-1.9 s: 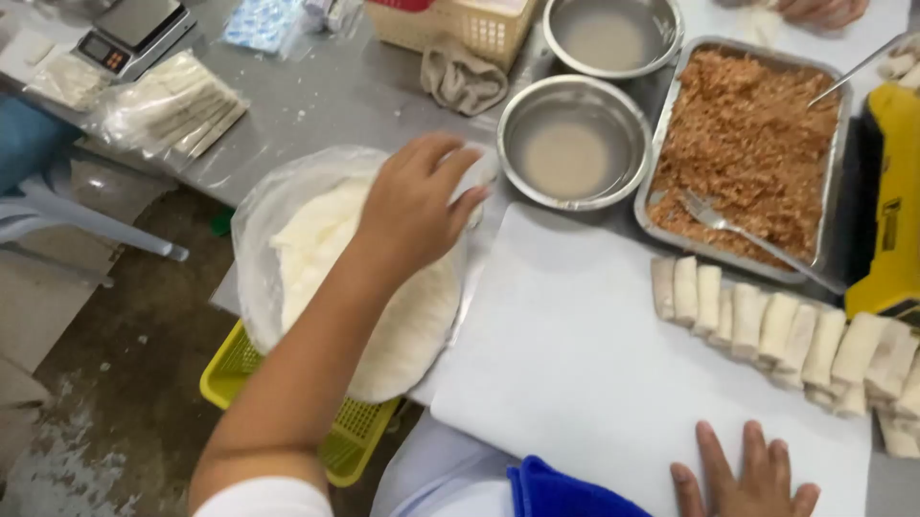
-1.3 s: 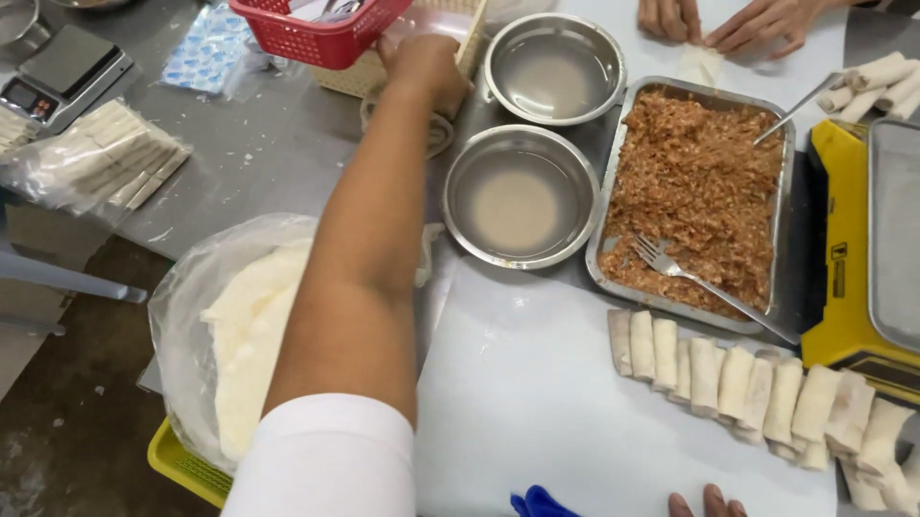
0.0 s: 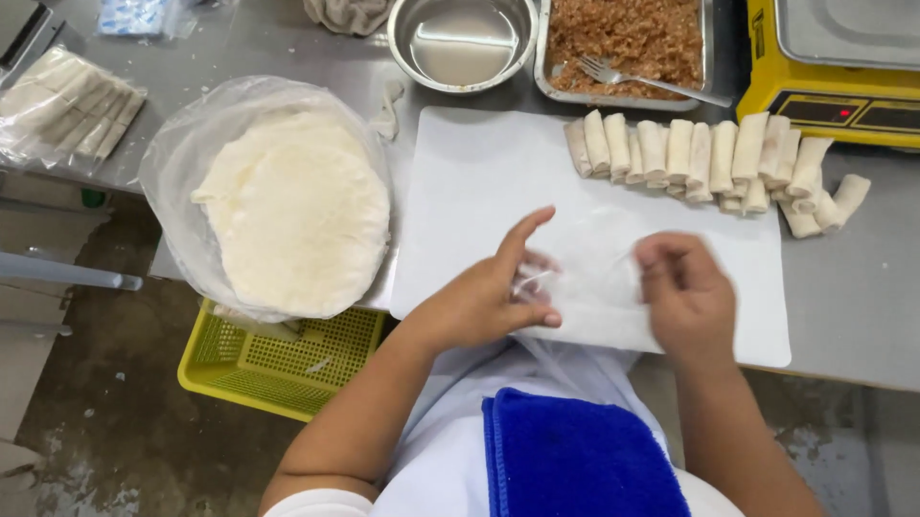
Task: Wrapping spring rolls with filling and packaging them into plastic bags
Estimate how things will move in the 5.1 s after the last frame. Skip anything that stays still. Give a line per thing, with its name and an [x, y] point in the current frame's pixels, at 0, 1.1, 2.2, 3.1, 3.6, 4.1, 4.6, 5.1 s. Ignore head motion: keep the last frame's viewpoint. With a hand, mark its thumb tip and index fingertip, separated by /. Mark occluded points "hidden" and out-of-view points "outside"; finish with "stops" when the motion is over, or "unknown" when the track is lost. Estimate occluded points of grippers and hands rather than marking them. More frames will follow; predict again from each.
clear plastic bag: [592, 284] [342, 220] [423, 244] stops
bunch of spring rolls: [595, 145] [560, 209] [570, 255] [562, 272] [590, 285] [592, 272] [603, 275] [628, 266]
left hand: [561, 328]/[550, 212] [415, 130]/[404, 111] [554, 242]/[557, 227] [558, 237]/[562, 230] [611, 304]/[586, 253] [602, 304]/[602, 235] [618, 295]/[613, 231] [643, 293]/[622, 234]
right hand: [646, 250]/[644, 248] [560, 237]/[559, 188] [594, 269]/[599, 255] [558, 298]/[558, 296] [669, 268]/[680, 255] [607, 285]/[607, 273] [669, 257]/[683, 245] [647, 273]/[656, 254]

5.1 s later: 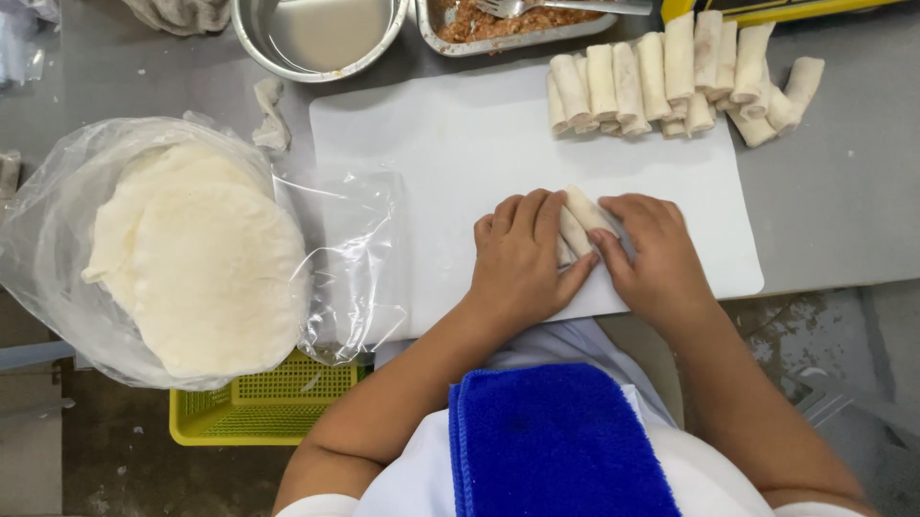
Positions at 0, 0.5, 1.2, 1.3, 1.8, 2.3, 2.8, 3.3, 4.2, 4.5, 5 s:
bunch of spring rolls: [574, 230] [572, 231] [579, 235] [582, 234] [553, 230] [552, 229] [547, 230] [539, 229] [539, 226] [557, 232] [566, 233]
left hand: [595, 257]/[559, 196] [585, 257]/[558, 196] [591, 258]/[582, 194] [595, 258]/[581, 195] [545, 274]/[510, 207] [548, 277]/[524, 219] [589, 299]/[555, 185] [503, 194]/[496, 150] [550, 217]/[521, 162] [563, 216]/[542, 167] [569, 218]/[543, 173]
right hand: [596, 231]/[602, 207] [609, 227]/[613, 200] [596, 225]/[588, 215] [595, 164]/[603, 145] [643, 190]/[638, 162] [592, 208]/[582, 186] [551, 192]/[534, 157] [545, 170]/[536, 156] [517, 276]/[525, 192] [524, 283]/[543, 205] [536, 276]/[570, 198]

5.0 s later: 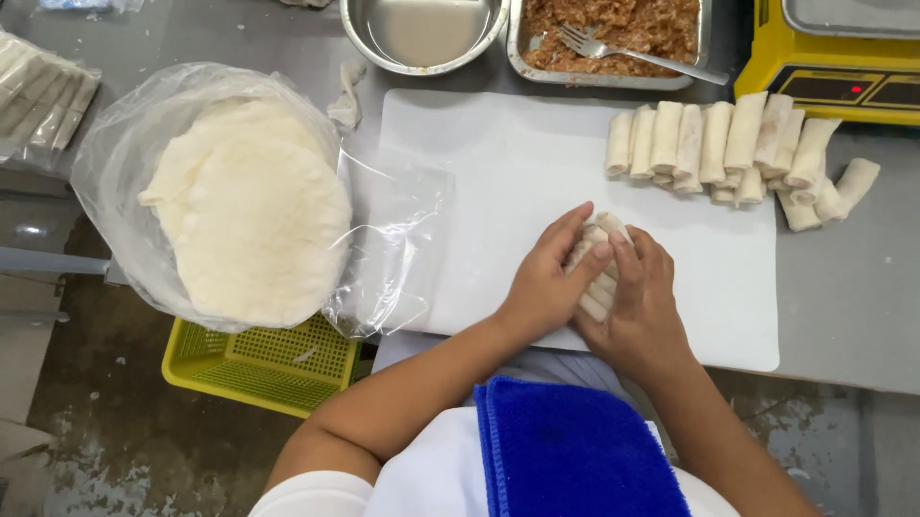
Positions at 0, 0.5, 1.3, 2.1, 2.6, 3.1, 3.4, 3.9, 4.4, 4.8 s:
clear plastic bag: [391, 247] [391, 247] [391, 247] [390, 217] [412, 210] [417, 182] [422, 179] [435, 195] [434, 188] [429, 189]
bunch of spring rolls: [599, 266] [602, 267] [496, 172] [403, 8] outside [489, 13] [575, 163] [537, 266] [523, 251] [521, 252]
left hand: [607, 251]/[590, 205] [607, 243]/[610, 208] [458, 205]/[442, 144] [378, 130]/[381, 136] [433, 294]/[433, 286] [465, 237]/[464, 233] [470, 228]/[480, 215] [478, 241]/[494, 225] [474, 243]/[487, 226] [462, 256]/[471, 241]
right hand: [559, 299]/[612, 233] [553, 312]/[610, 241] [523, 170]/[547, 96] outside outside outside [595, 125]/[567, 156] [553, 220]/[547, 219] [524, 208]/[551, 183] [510, 307]/[513, 207]

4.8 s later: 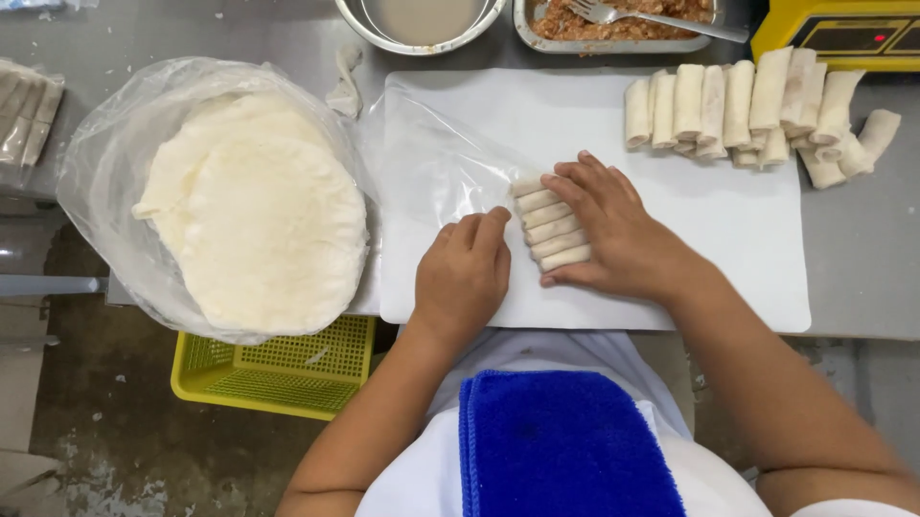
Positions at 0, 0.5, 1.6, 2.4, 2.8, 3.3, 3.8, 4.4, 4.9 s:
clear plastic bag: [453, 165] [452, 154] [448, 161] [446, 162] [447, 151] [451, 161] [441, 175] [437, 177] [454, 174]
bunch of spring rolls: [552, 224] [542, 210] [527, 211] [495, 220] [485, 202] [480, 201] [446, 185] [432, 142] [444, 163]
left hand: [493, 234]/[502, 217] [483, 244]/[482, 233] [487, 237]/[478, 236] [475, 258]/[488, 228] [520, 225]/[507, 208] [456, 258]/[451, 245] [450, 270]/[431, 239] [484, 156]/[466, 158] [469, 260]/[468, 248]
right hand: [544, 283]/[541, 177] [518, 282]/[528, 186] [513, 260]/[507, 182] [552, 217]/[549, 196] [526, 206]/[533, 208] [503, 260]/[519, 215] [487, 226]/[482, 180] [502, 237]/[488, 211] [449, 207]/[443, 167]

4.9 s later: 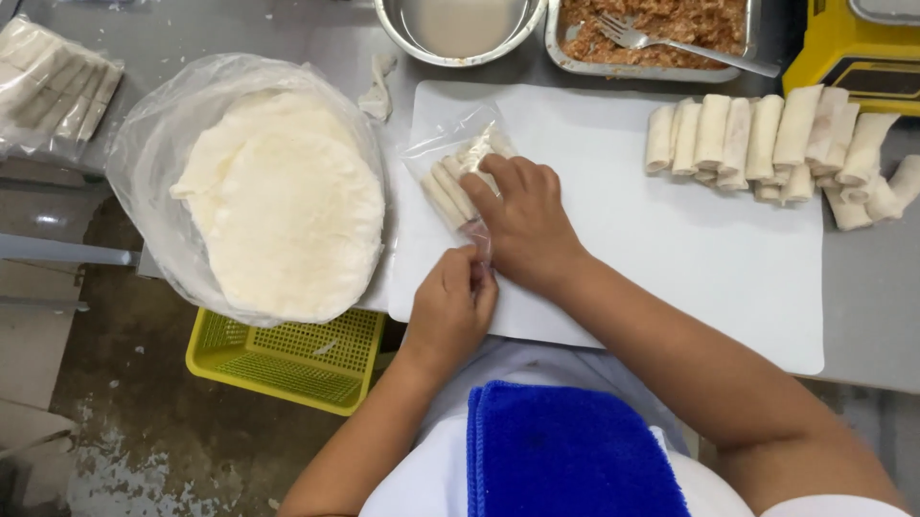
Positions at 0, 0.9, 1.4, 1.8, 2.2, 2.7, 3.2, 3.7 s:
clear plastic bag: [474, 187] [485, 189] [502, 206] [519, 228] [511, 224] [522, 233] [539, 232] [533, 230]
bunch of spring rolls: [466, 175] [468, 155] [479, 181] [488, 202] [481, 202] [496, 193] [495, 200] [490, 207]
left hand: [480, 271]/[481, 259] [474, 207]/[484, 195] [532, 296]/[527, 301] [449, 193]/[451, 178] [441, 199]/[439, 191] [501, 203]/[509, 171] [564, 342]/[593, 260] [555, 327]/[571, 318]
right hand: [467, 218]/[464, 179] [536, 228]/[528, 186] [547, 270]/[534, 241] [544, 251]/[517, 220] [551, 268]/[505, 236] [539, 297]/[507, 271] [720, 197]/[717, 174] [627, 141]/[676, 106]

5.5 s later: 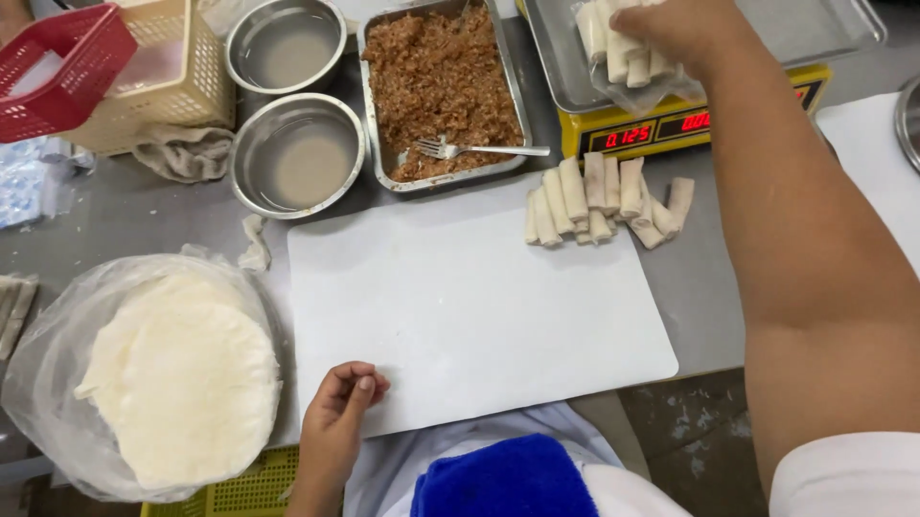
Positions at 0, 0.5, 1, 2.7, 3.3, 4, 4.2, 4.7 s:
clear plastic bag: [640, 69] [637, 79] [637, 79] hidden [359, 329] [346, 332] stops
handful of spring rolls: [621, 40] [625, 58] [625, 58] [520, 312] [524, 317] [494, 326] [492, 328] [489, 318]
left hand: [366, 379]/[372, 370] [380, 373]/[389, 366] [394, 379]/[402, 371] unknown

